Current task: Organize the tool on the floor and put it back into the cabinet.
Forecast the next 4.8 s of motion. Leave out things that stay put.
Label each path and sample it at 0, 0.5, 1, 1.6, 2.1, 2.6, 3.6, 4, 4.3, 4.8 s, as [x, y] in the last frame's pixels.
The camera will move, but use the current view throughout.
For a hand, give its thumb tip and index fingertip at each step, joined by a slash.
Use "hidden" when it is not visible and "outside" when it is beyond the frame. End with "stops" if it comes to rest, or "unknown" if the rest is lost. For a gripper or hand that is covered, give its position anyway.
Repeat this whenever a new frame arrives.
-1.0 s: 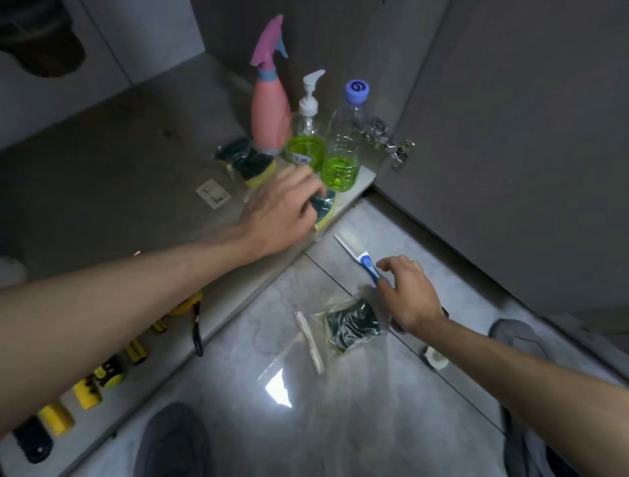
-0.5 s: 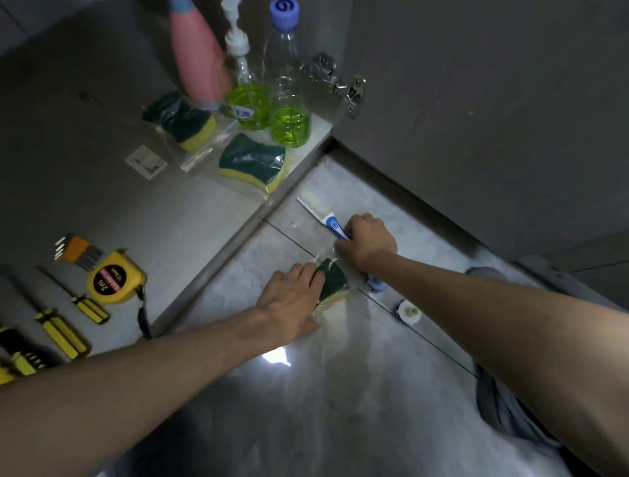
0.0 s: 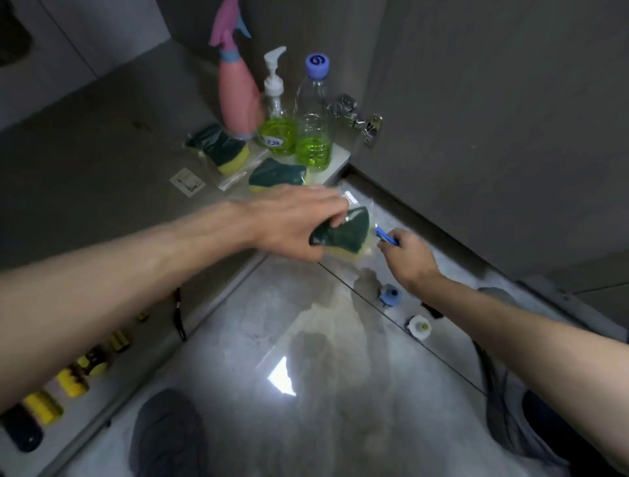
green and yellow sponge in plastic bag: [345, 232] [267, 140] [249, 159] [241, 153] stops
blue and white scrub brush: [382, 234] [343, 214] [302, 211] [221, 204] stops
small blue valve cartridge: [390, 295] [390, 295] [390, 295] [390, 295] [390, 295] [336, 272] [201, 215] [195, 217] [199, 212] [206, 210]
small white valve cartridge: [419, 328] [419, 328] [419, 328] [419, 328] [419, 328] [420, 327] [302, 266] [246, 247] [237, 244] [230, 228]
left hand: [319, 250]/[330, 226] [248, 159]/[267, 118] [216, 171]/[242, 143] [170, 185]/[155, 205] [284, 271]/[277, 268] [397, 315]/[408, 288] [203, 230]/[214, 221] [195, 224]/[204, 216] [196, 218]/[207, 208] [205, 220]/[206, 200]
right hand: [386, 242]/[388, 250] [355, 225]/[357, 244] [313, 229]/[313, 228] [238, 219]/[242, 208] [354, 312]/[341, 296] [417, 340]/[424, 315] [290, 277]/[295, 254] [235, 257]/[243, 234] [227, 255]/[234, 235] [224, 237]/[231, 224]

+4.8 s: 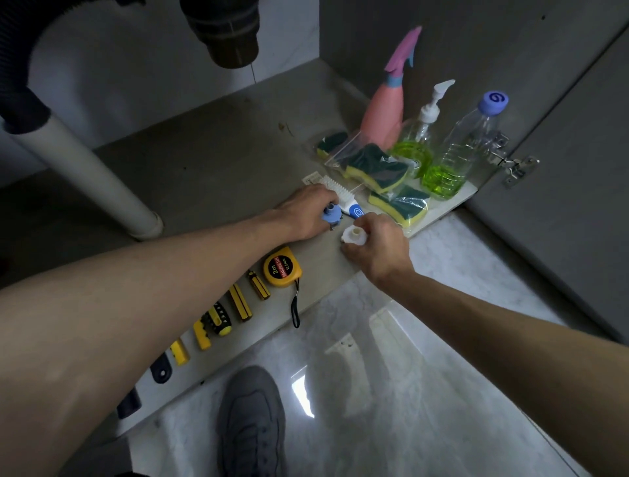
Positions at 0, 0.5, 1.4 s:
black sunglasses: [529, 351] [529, 351] [317, 233]
left hand: [330, 222]/[333, 205] [327, 222]/[334, 204] [292, 397]/[266, 398]
right hand: [347, 242]/[354, 232] [448, 328]/[450, 314] [324, 241]/[329, 240]

